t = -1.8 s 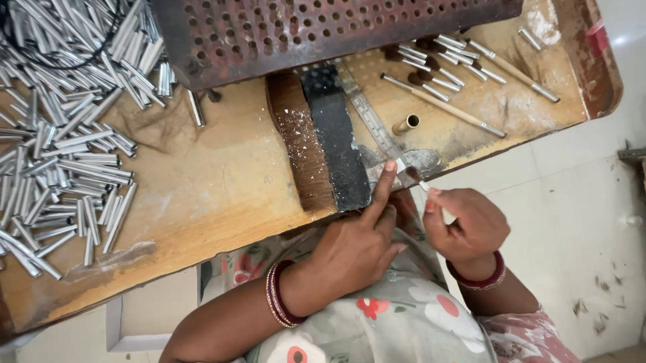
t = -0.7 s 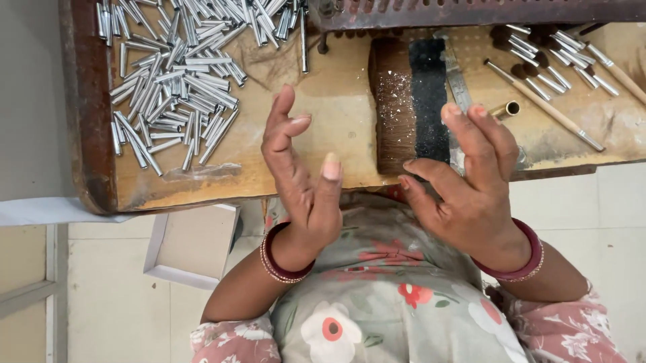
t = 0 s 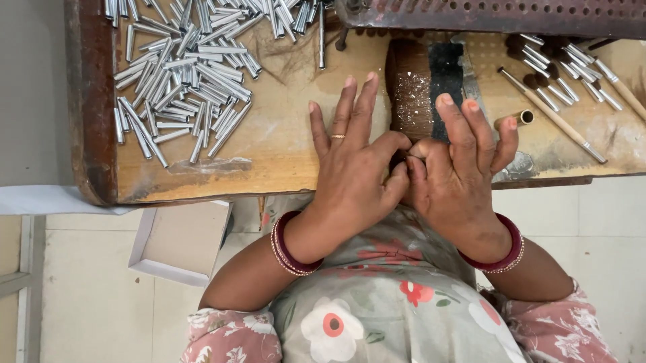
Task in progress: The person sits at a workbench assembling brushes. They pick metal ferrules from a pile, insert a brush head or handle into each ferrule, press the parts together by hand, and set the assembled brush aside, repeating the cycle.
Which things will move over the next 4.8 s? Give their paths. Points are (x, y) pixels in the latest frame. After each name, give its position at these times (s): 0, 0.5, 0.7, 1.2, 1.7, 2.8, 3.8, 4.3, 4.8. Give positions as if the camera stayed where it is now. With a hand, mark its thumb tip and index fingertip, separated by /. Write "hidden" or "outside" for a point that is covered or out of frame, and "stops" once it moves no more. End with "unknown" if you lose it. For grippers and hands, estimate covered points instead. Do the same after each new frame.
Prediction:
brass cup tube: (519, 119) (519, 119) (519, 119) (519, 119) hidden (503, 117) stops
tuft of brown bristles: (406, 154) (449, 174) (462, 178) (534, 165) (520, 124) (503, 116) (503, 114) (521, 167) (512, 188)
left hand: (400, 168)/(401, 145) (413, 175)/(408, 153) (453, 186)/(441, 185) (457, 165)/(445, 157) (490, 130)/(543, 60) (378, 130)/(357, 116) (388, 138)/(375, 121) (499, 164)/(500, 142) (505, 180)/(496, 188)
right hand: (415, 154)/(423, 155) (462, 182)/(470, 173) (456, 191)/(472, 190) (547, 166)/(541, 162) (528, 118)/(531, 120) (486, 122)/(506, 113) (505, 107)/(514, 110) (564, 171)/(545, 166) (494, 200)/(504, 173)

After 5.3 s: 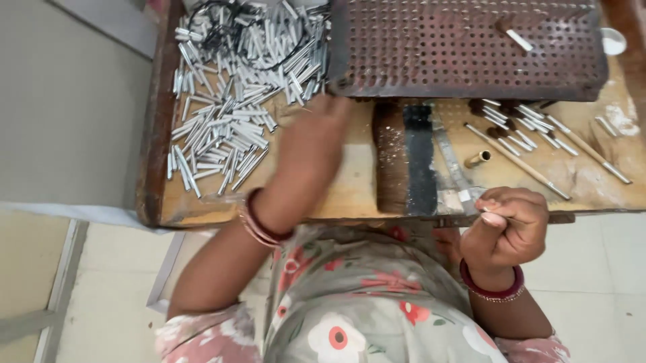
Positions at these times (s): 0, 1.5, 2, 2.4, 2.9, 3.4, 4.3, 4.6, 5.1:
metal-tipped wooden push rod: (517, 161) (517, 161) (517, 161) (517, 161) (517, 161) (517, 161) (463, 225) (450, 222) (487, 149)
silver metal ferrule: hidden (436, 218) (433, 223) (431, 226) (430, 226) (424, 226) (381, 189) (383, 191) (413, 211)
tuft of brown bristles: (485, 210) (455, 224) (449, 228) (445, 229) (449, 230) hidden hidden hidden hidden
left hand: (345, 133)/(349, 122) (425, 218)/(425, 208) (423, 221)/(423, 211) (416, 223)/(419, 212) (420, 225)/(419, 216) (420, 233)/(421, 220) (383, 188)/(376, 189) (386, 192)/(378, 191) (414, 216)/(411, 204)
right hand: (491, 214)/(495, 205) (476, 223)/(467, 219) (457, 231)/(458, 224) (437, 240)/(450, 219) (459, 274)/(471, 211) (435, 243)/(441, 225) (469, 228)/(483, 225) (460, 229)/(469, 223) (480, 194)/(490, 180)

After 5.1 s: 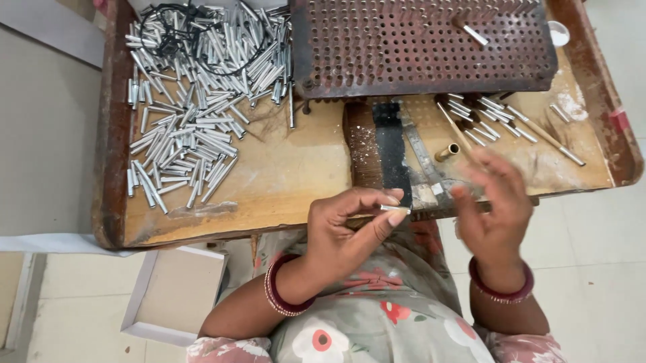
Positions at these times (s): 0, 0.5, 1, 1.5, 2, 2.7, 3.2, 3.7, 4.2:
metal-tipped wooden push rod: (461, 138) (468, 150) stops
silver metal ferrule: (395, 209) (418, 230) (411, 238) (416, 228) (462, 219) (467, 203) hidden hidden hidden
tuft of brown bristles: hidden hidden hidden (410, 217) (456, 206) (458, 191) hidden hidden hidden
left hand: (396, 214)/(392, 201) (401, 223)/(403, 215) (390, 216)/(394, 223) (415, 237)/(413, 230) (421, 271)/(407, 250) (429, 274)/(428, 248) unknown
right hand: (458, 184)/(466, 169) (421, 239)/(426, 225) (415, 247)/(424, 234) (414, 254)/(422, 247) (469, 225)/(471, 219) (474, 208)/(475, 201) (503, 108)/(550, 85) (503, 112)/(543, 88) (490, 118)/(528, 98)

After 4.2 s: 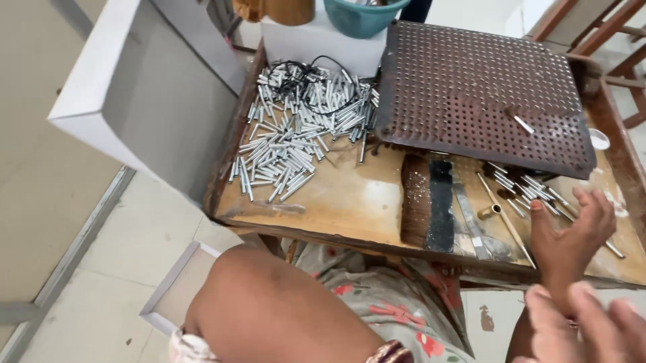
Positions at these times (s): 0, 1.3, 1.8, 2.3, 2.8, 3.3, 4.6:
tuft of brown bristles: hidden hidden hidden hidden hidden (408, 257) (447, 262)
left hand: (569, 324)/(573, 296) (362, 340)/(362, 276) unknown
right hand: (533, 207)/(571, 199) (542, 213)/(581, 205) (548, 222)/(587, 213) (565, 235)/(560, 232) (439, 259)/(452, 244) (413, 258)/(422, 252) (450, 267)/(466, 275)

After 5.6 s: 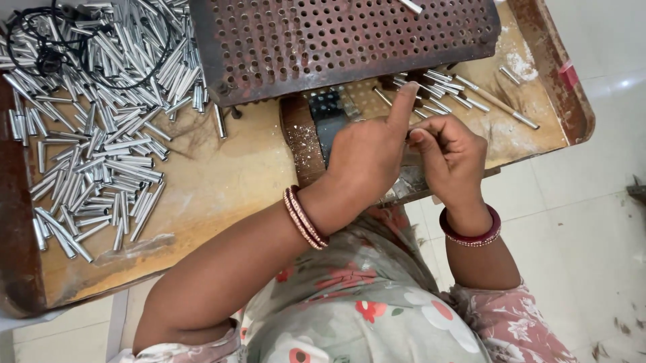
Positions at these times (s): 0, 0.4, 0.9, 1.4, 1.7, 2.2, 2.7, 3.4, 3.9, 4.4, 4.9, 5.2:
brass cup tube: (402, 140) (402, 140) (402, 140) (407, 140) (400, 136) (393, 140) (386, 149) stops
tuft of brown bristles: (412, 136) (412, 136) (412, 136) (411, 137) (405, 133) (407, 138) (410, 143) (396, 210) (421, 196) (418, 183) (391, 210) (388, 218)
left hand: (400, 147)/(406, 82) (394, 142)/(416, 76) (372, 170)/(346, 92) (277, 183)/(260, 181) (277, 181)/(261, 174) (276, 183)/(261, 177) (318, 190)/(303, 177) (379, 206)/(380, 213) (269, 163)/(268, 147) (165, 109)/(162, 91) (353, 219)/(358, 206) (357, 224)/(360, 211)
right hand: (417, 128)/(418, 132) (415, 134)/(415, 125) (391, 178)/(425, 110) (387, 148)/(406, 136) (386, 145)/(402, 136) (385, 147)/(403, 130) (412, 142)/(416, 141) (397, 222)/(399, 191) (430, 188)/(435, 185) (424, 185)/(429, 178) (409, 209)/(400, 201) (400, 217)/(398, 208)

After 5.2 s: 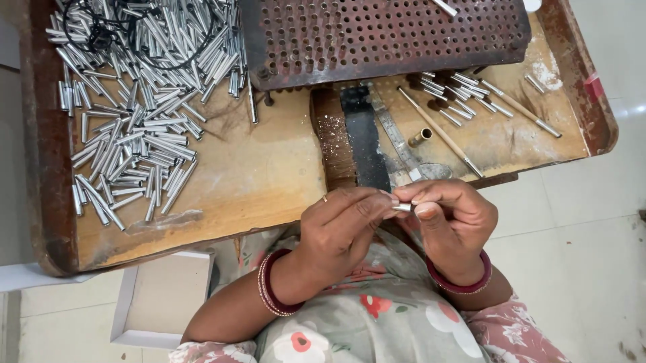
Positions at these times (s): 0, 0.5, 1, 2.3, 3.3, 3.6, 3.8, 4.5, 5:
metal-tipped wooden push rod: (440, 131) (440, 131) (440, 131) (410, 201) (447, 121) stops
silver metal ferrule: (400, 207) (397, 216) (387, 214) (331, 168) (398, 226) (392, 233) (391, 236) (397, 224) (443, 199)
tuft of brown bristles: (415, 208) (411, 211) (407, 214) hidden hidden hidden hidden (390, 212) (436, 186)
left hand: (382, 211)/(388, 198) (369, 220)/(384, 206) (381, 217)/(378, 206) (327, 175)/(331, 164) (380, 223)/(382, 211) (372, 214)/(374, 216) (370, 212)/(374, 219) (395, 231)/(406, 227) (398, 248)/(392, 226)
right hand: (427, 207)/(423, 200) (403, 231)/(413, 201) (419, 253)/(426, 189) (427, 203)/(438, 198) (400, 234)/(406, 217) (395, 240)/(402, 225) (395, 243)/(403, 230) (395, 254)/(404, 248) (450, 208)/(454, 203)

